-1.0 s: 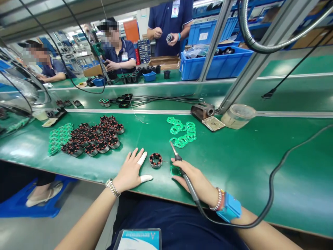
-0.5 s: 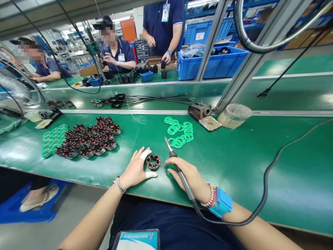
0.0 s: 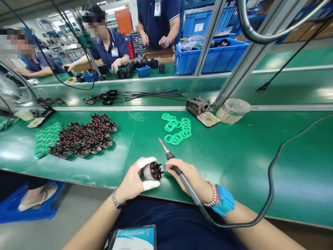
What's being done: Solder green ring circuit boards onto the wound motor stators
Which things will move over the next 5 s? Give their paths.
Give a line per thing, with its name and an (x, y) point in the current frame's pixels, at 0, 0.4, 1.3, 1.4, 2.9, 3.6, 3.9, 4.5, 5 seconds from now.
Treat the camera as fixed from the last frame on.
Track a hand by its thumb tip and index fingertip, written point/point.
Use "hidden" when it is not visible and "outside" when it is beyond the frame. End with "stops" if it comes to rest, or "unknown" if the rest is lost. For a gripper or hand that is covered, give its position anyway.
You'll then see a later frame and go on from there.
soldering iron: (182, 176) (205, 182) (205, 179) (205, 179) (261, 130) (205, 180) (203, 174) (184, 177) (179, 179)
wound motor stator: (153, 171) (153, 173) (153, 172) (153, 172) (154, 172) (162, 175) stops
green ring circuit board: (170, 169) (170, 170) (170, 170) (170, 170) (170, 170) (181, 172) (180, 171) (169, 172) (166, 174)
left hand: (159, 183)/(157, 160) (156, 180)/(158, 162) (157, 179)/(156, 164) (157, 179)/(156, 163) (155, 177)/(157, 163) (166, 184)/(164, 163) (167, 184)/(164, 163) (167, 181)/(162, 165) (167, 180)/(163, 166)
right hand: (170, 168)/(165, 165) (185, 171)/(181, 169) (187, 173)/(183, 174) (187, 173)/(183, 173) (245, 117)/(243, 112) (185, 170)/(184, 166) (178, 174)/(184, 159) (164, 179)/(165, 157) (160, 182)/(159, 162)

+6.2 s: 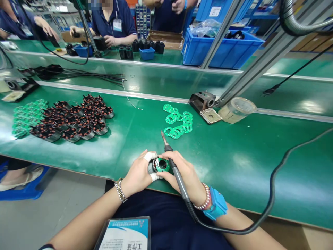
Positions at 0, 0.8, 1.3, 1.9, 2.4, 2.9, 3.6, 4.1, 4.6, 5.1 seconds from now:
soldering iron: (177, 176) (177, 175) (190, 184) (192, 181) (176, 176) (180, 174) (211, 187) (209, 185) (200, 176) (185, 174)
wound motor stator: (157, 166) (156, 165) (158, 167) (160, 165) (162, 167) stops
left hand: (160, 171)/(161, 156) (160, 171)/(159, 155) (163, 169)/(160, 155) (164, 174)/(158, 151) (158, 159)/(156, 158) (161, 160)/(157, 162) (160, 160)/(156, 163) (159, 161)/(156, 164) (158, 162)/(155, 163) (156, 176)/(160, 174)
right hand: (159, 170)/(161, 157) (157, 172)/(159, 155) (176, 174)/(173, 166) (174, 172)/(174, 159) (161, 172)/(161, 156) (166, 165)/(161, 158) (189, 175)/(181, 171) (186, 173)/(178, 172) (179, 167)/(174, 161) (166, 171)/(163, 159)

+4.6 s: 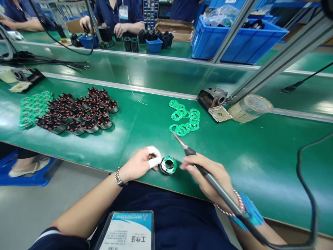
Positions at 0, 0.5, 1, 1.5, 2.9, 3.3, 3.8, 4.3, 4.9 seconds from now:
soldering iron: (209, 178) (191, 174) (183, 180) (206, 185) (222, 182) (188, 175) (186, 181) (188, 179) (198, 177)
left hand: (163, 159)/(160, 160) (161, 173)/(165, 172) (166, 164)/(161, 166) (164, 163)/(160, 167) (164, 163)/(158, 167) (160, 159)/(158, 161) (163, 174)/(165, 170) (169, 167)/(163, 167) (165, 163)/(161, 165)
right hand: (186, 166)/(180, 160) (171, 170)/(169, 157) (168, 169)/(165, 160) (183, 168)/(180, 165) (195, 169)/(187, 163) (172, 170)/(166, 161) (170, 170)/(170, 159) (173, 165)/(170, 160) (177, 161)/(176, 160)

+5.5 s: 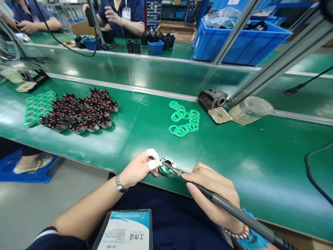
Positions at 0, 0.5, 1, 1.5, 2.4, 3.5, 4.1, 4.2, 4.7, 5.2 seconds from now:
soldering iron: (216, 199) (216, 199) (210, 188) (185, 177) (186, 175) (188, 179) (193, 179) (193, 178) (185, 177) (175, 133)
wound motor stator: (166, 167) (166, 167) (167, 167) (166, 165) (167, 165) (169, 169) (172, 169) (172, 168) (169, 163) (146, 114)
green ring circuit board: (166, 165) (167, 165) (167, 165) (167, 163) (168, 163) (170, 167) (174, 167) (174, 166) (171, 161) (147, 110)
left hand: (162, 162)/(158, 163) (161, 162)/(158, 163) (162, 161)/(158, 162) (154, 165)/(159, 159) (158, 173)/(163, 162) (158, 173)/(166, 166) (160, 167)/(165, 164) (162, 165)/(165, 164) (164, 171)/(167, 158) (149, 123)/(145, 108)
right hand: (189, 181)/(181, 178) (188, 182)/(179, 179) (187, 172)/(185, 165) (168, 172)/(168, 158) (170, 170)/(170, 157) (170, 172)/(172, 158) (175, 173)/(177, 157) (174, 173)/(176, 158) (170, 168)/(171, 154) (170, 132)/(168, 121)

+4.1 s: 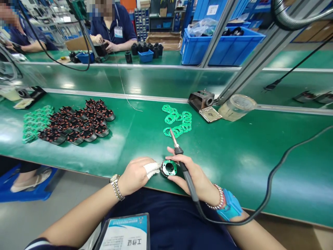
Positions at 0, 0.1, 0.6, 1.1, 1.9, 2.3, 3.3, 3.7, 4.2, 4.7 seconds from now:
soldering iron: (187, 177) (187, 176) (180, 176) (169, 135) (180, 174) (181, 175) (181, 184) (211, 180) (205, 176) (204, 177)
wound motor stator: (168, 169) (168, 169) (165, 165) (141, 120) (138, 114) stops
green ring circuit board: (169, 167) (169, 167) (166, 163) (141, 116) (137, 111) stops
wound motor stator: hidden hidden hidden hidden (140, 155) (143, 159) (158, 177) (152, 166) stops
left hand: (157, 169)/(161, 166) (158, 167)/(161, 165) (161, 173)/(163, 160) (144, 128)/(139, 114) (135, 159)/(138, 153) (148, 168)/(144, 150) (158, 179)/(162, 165) (153, 175)/(155, 158) stops
right hand: (170, 173)/(170, 158) (170, 173)/(170, 158) (166, 169)/(165, 155) (165, 134)/(161, 124) (171, 169)/(164, 160) (168, 168)/(165, 158) (172, 171)/(167, 165) (190, 170)/(185, 164) (186, 170)/(181, 170) (185, 170)/(180, 170)

